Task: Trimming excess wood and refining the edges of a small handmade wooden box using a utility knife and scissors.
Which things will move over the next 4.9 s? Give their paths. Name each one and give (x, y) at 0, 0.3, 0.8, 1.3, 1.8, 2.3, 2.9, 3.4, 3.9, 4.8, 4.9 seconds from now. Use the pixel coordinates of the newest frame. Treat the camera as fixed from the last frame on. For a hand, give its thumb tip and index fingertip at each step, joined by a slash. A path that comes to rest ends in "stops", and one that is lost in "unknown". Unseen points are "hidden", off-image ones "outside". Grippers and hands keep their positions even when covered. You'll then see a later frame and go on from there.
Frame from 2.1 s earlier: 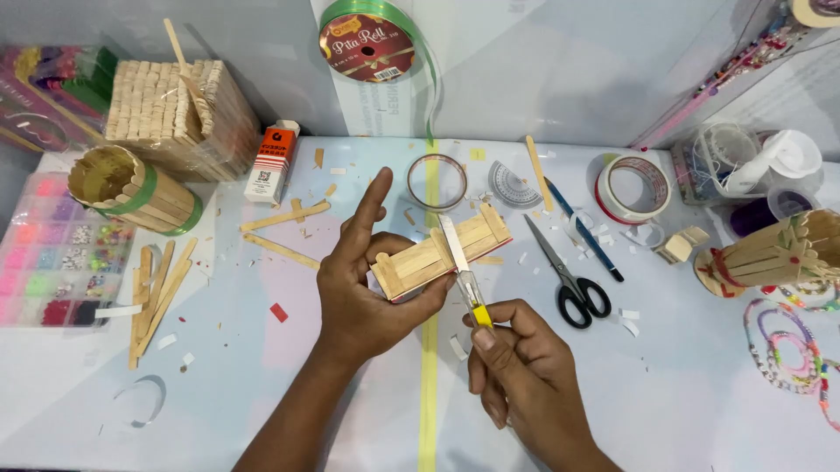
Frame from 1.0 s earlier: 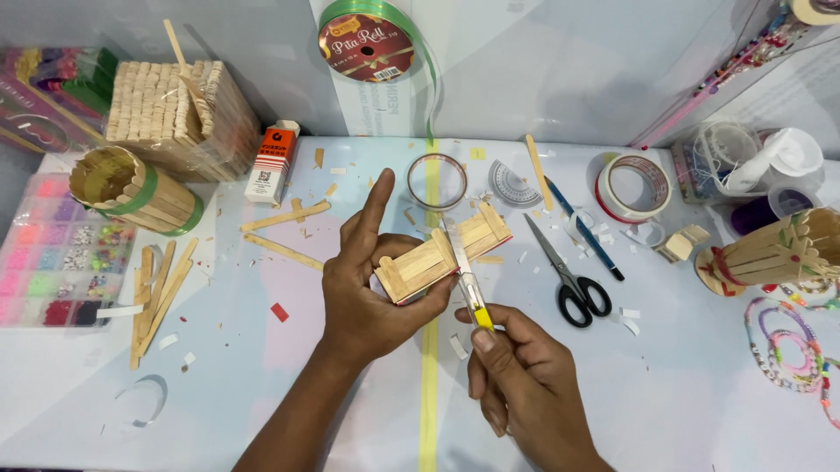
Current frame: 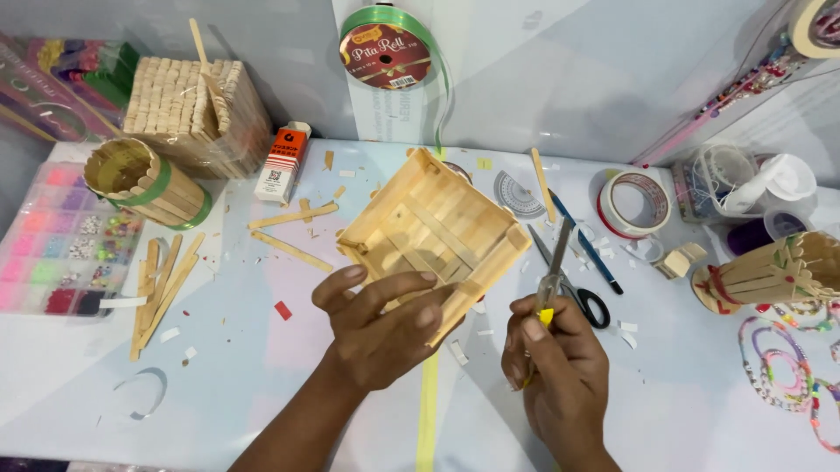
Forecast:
square popsicle-stick box: (434, 241) (452, 251) (492, 259) (491, 285) (462, 341) (453, 349) (443, 345) (435, 349) (423, 325) (408, 306) (405, 307)
yellow utility knife: (547, 296) (555, 295) (647, 294) (630, 283) (576, 289) (549, 290) (546, 290) (512, 303) (535, 273) (549, 338) (549, 338)
black-handled scissors: (570, 288) (570, 288) (570, 288) (570, 288) (570, 288) (570, 288) (570, 288) (570, 288) (570, 288) (552, 289) (558, 293)
left hand: (448, 278)/(434, 307) (465, 305)/(472, 311) (532, 341)/(524, 287) (509, 328)/(529, 267) (471, 309)/(494, 230) (461, 317)/(474, 233) (454, 316)/(471, 244) (442, 320)/(473, 242) (418, 302)/(435, 221) (409, 276)/(413, 197) (409, 276)/(413, 198)
right hand: (532, 323)/(515, 312) (503, 307)/(499, 307) (539, 280)/(527, 274) (538, 276)/(531, 288) (506, 298)/(501, 309) (492, 307)/(490, 319) (492, 310)/(485, 289) (500, 329)/(479, 297) (514, 295)/(505, 264) (572, 326)/(579, 294) (577, 331)/(578, 298)

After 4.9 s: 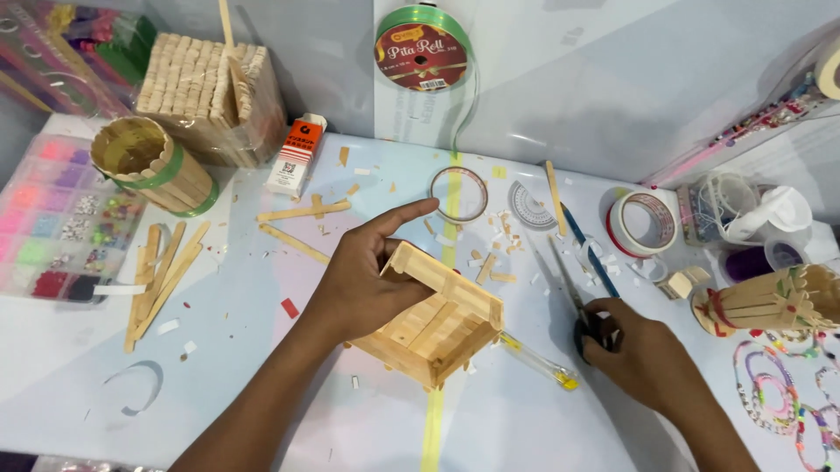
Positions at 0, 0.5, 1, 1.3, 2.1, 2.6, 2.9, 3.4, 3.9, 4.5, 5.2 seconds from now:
square popsicle-stick box: (427, 317) (450, 336) (452, 337) (453, 335) (457, 332) (462, 333) (465, 338) (440, 310) (425, 303) (408, 319) (423, 327)
yellow utility knife: (534, 359) (534, 359) (534, 359) (534, 359) (534, 359) (534, 359) (534, 359) (534, 359) (534, 359) (529, 356) (529, 296)
black-handled scissors: (581, 312) (539, 332) (539, 336) (555, 331) (570, 326) (595, 330) (603, 331) (581, 297) (562, 324) (574, 309) (574, 309)
left hand: (433, 285)/(440, 205) (448, 314)/(457, 194) (452, 317)/(453, 192) (450, 318)/(452, 190) (450, 315)/(449, 187) (463, 319)/(448, 187) (469, 324)/(449, 188) (435, 281)/(422, 178) (423, 266)/(400, 181) (420, 286)/(416, 202) (432, 291)/(432, 205)
right hand: (585, 348)/(586, 314) (548, 391)/(534, 335) (544, 385)/(518, 340) (552, 382)/(520, 338) (556, 370)/(532, 324) (553, 376)/(530, 327) (560, 380)/(528, 336) (575, 336)/(562, 302) (579, 348)/(567, 324) (515, 358)/(519, 347) (528, 308)/(501, 302)

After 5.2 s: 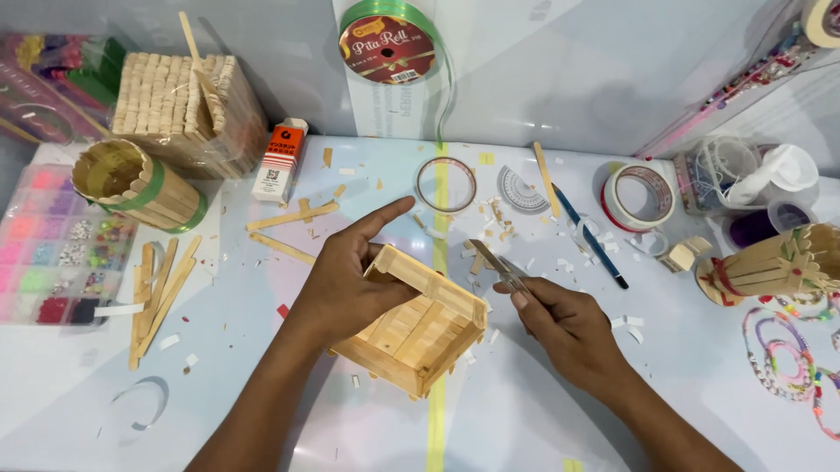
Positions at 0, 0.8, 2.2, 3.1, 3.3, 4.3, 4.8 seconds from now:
square popsicle-stick box: (413, 323) (414, 336) (422, 357) (414, 365) (415, 361) (411, 376) (415, 364)
left hand: (419, 286)/(414, 200) (416, 303)/(433, 207) (430, 331)/(456, 221) (416, 344)/(460, 232) (420, 342)/(459, 229) (430, 356)/(469, 239) (432, 343)/(459, 222)
right hand: (521, 295)/(495, 290) (516, 317)/(483, 281) (506, 323)/(466, 312) (499, 334)/(452, 339) (501, 331)/(454, 334) (503, 330)/(448, 348) (502, 332)/(453, 332)

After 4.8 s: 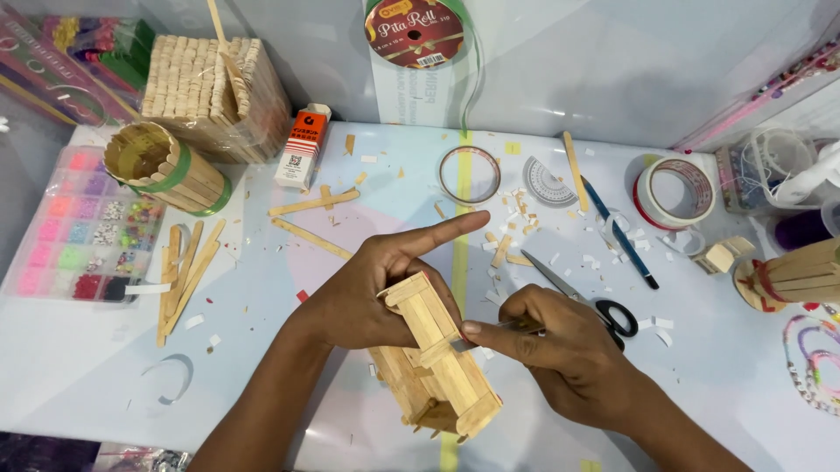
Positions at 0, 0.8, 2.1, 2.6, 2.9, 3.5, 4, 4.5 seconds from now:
square popsicle-stick box: (433, 359) (430, 369) (434, 377) (435, 377) (443, 366) (438, 339) (442, 345) (445, 346)
yellow utility knife: (505, 328) (487, 347) (513, 337) (509, 337) (514, 345) (575, 313) (613, 298) (621, 305)
left hand: (451, 340)/(484, 215) (439, 343)/(482, 218) (453, 354)/(493, 229) (453, 356)/(495, 230) (466, 353)/(489, 208) (434, 302)/(463, 187) (448, 307)/(464, 188) (452, 311)/(463, 191)
right hand: (524, 331)/(473, 329) (531, 339)/(476, 336) (545, 333)/(474, 345) (544, 334)/(473, 343) (542, 342)/(500, 334) (585, 310)/(549, 256) (577, 310)/(567, 308) (564, 309)/(557, 307)

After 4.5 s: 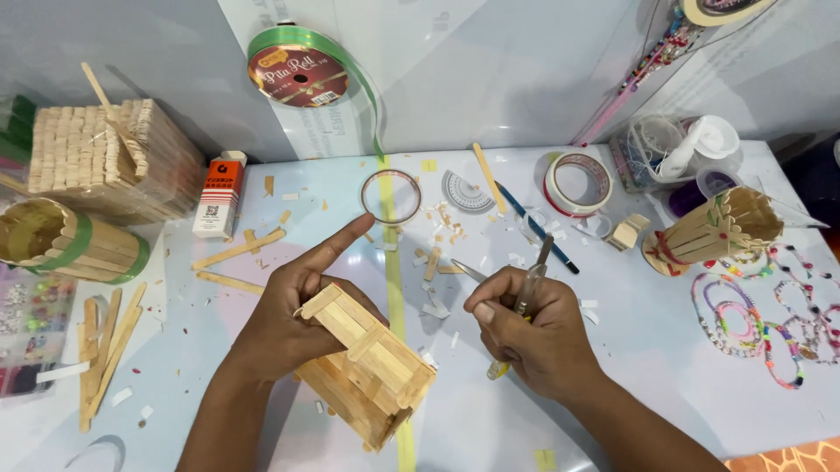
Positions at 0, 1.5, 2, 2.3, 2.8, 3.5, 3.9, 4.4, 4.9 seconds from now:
square popsicle-stick box: (366, 368) (350, 383) (351, 385) (350, 389) (352, 386) (347, 394) (343, 391) (346, 405) (344, 407)
yellow utility knife: (526, 296) (409, 339) (395, 359) (393, 365) (390, 362) (385, 369) (382, 362) (396, 376) (391, 383)
left hand: (367, 332)/(365, 216) (360, 356)/(377, 229) (362, 361)/(381, 232) (357, 364)/(384, 235) (361, 360)/(387, 235) (356, 366)/(390, 242) (358, 361)/(381, 232) (355, 376)/(391, 241) (361, 384)/(395, 245)
right hand: (478, 310)/(472, 309) (438, 351)/(413, 326) (432, 361)/(394, 349) (436, 360)/(395, 354) (428, 358)/(388, 346) (431, 361)/(386, 354) (430, 357)/(386, 347) (434, 371)/(394, 361) (433, 371)/(393, 370)

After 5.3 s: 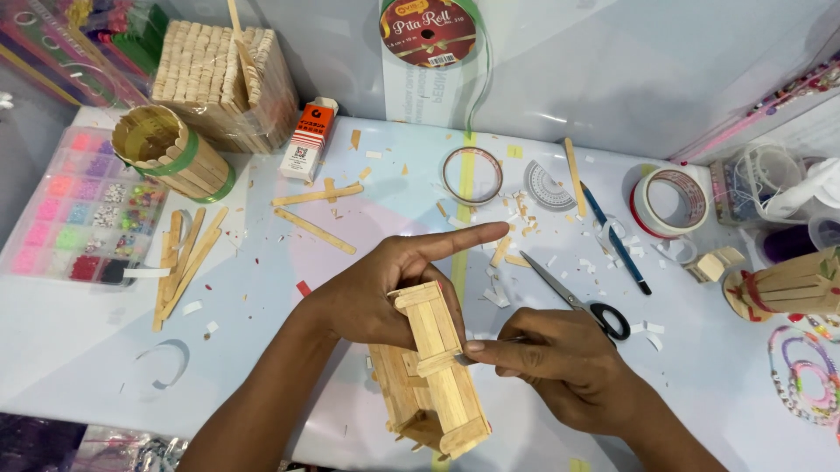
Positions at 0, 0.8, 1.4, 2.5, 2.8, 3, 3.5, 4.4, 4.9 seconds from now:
square popsicle-stick box: (429, 371) (423, 378) (434, 350) (456, 338) (455, 339) (454, 341) (463, 329) (482, 287) (472, 299)
yellow utility knife: (466, 358) (461, 366) (505, 308) (511, 280) (510, 281) (509, 292) (520, 274) (564, 285) (580, 309)
left hand: (447, 346)/(503, 229) (449, 357)/(507, 244) (454, 318)/(482, 196) (471, 303)/(464, 203) (472, 304)/(462, 204) (466, 312)/(456, 217) (457, 299)/(468, 223) (462, 259)/(449, 212) (450, 244)/(460, 244)
right hand: (515, 348)/(472, 342) (513, 350)/(467, 352) (530, 334)/(502, 294) (527, 287)/(507, 285) (524, 287)/(506, 286) (519, 288)/(505, 302) (524, 271)/(503, 274) (523, 291)/(537, 252) (593, 270)/(542, 247)

